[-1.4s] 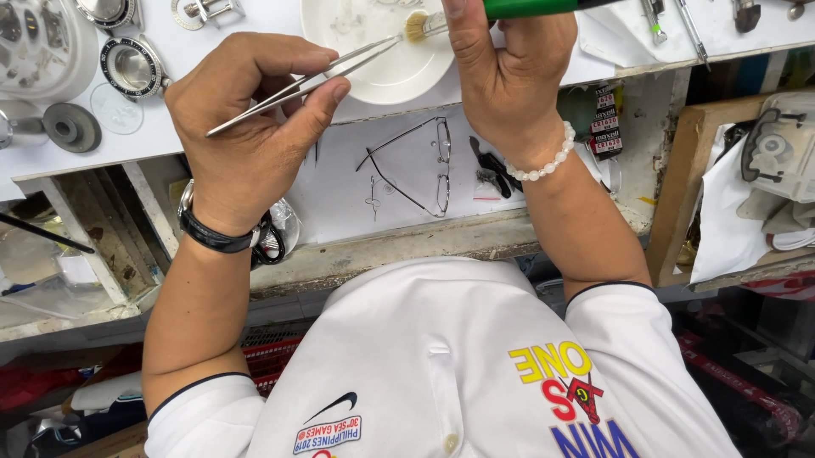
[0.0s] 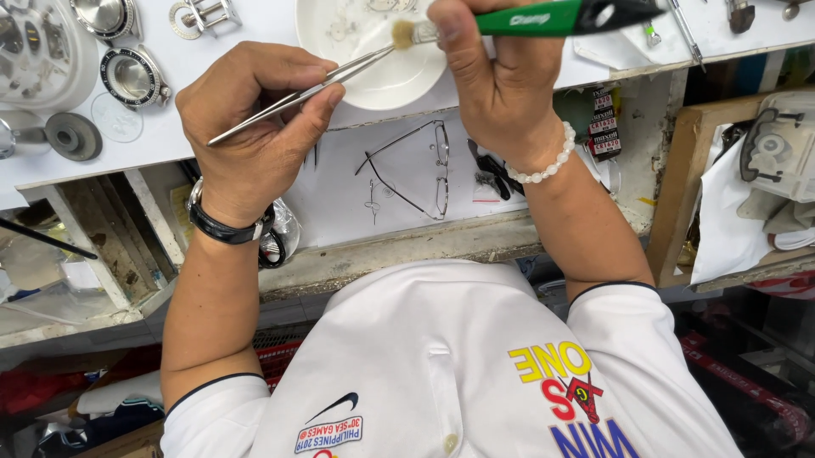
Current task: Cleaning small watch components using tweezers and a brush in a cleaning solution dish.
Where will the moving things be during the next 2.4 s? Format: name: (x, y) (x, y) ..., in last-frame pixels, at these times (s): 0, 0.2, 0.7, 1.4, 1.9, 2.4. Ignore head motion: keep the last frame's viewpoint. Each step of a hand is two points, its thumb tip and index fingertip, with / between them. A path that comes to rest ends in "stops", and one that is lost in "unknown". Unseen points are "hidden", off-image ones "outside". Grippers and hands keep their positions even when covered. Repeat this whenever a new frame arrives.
metal tweezers: (303, 94) (303, 95) (302, 94) (301, 96) (284, 93) (270, 104)
green-handled brush: (528, 20) (526, 17) (516, 30) (516, 25) (533, 37) (537, 27)
left hand: (337, 87)/(320, 77) (337, 86)/(320, 77) (337, 85)/(320, 75) (335, 88)/(318, 78) (311, 83)/(286, 73) (299, 90)/(270, 83)
right hand: (445, 16)/(440, 18) (443, 16)/(440, 17) (443, 18)/(432, 28) (443, 19)/(435, 30) (448, 24)/(447, 45) outside/(454, 17)

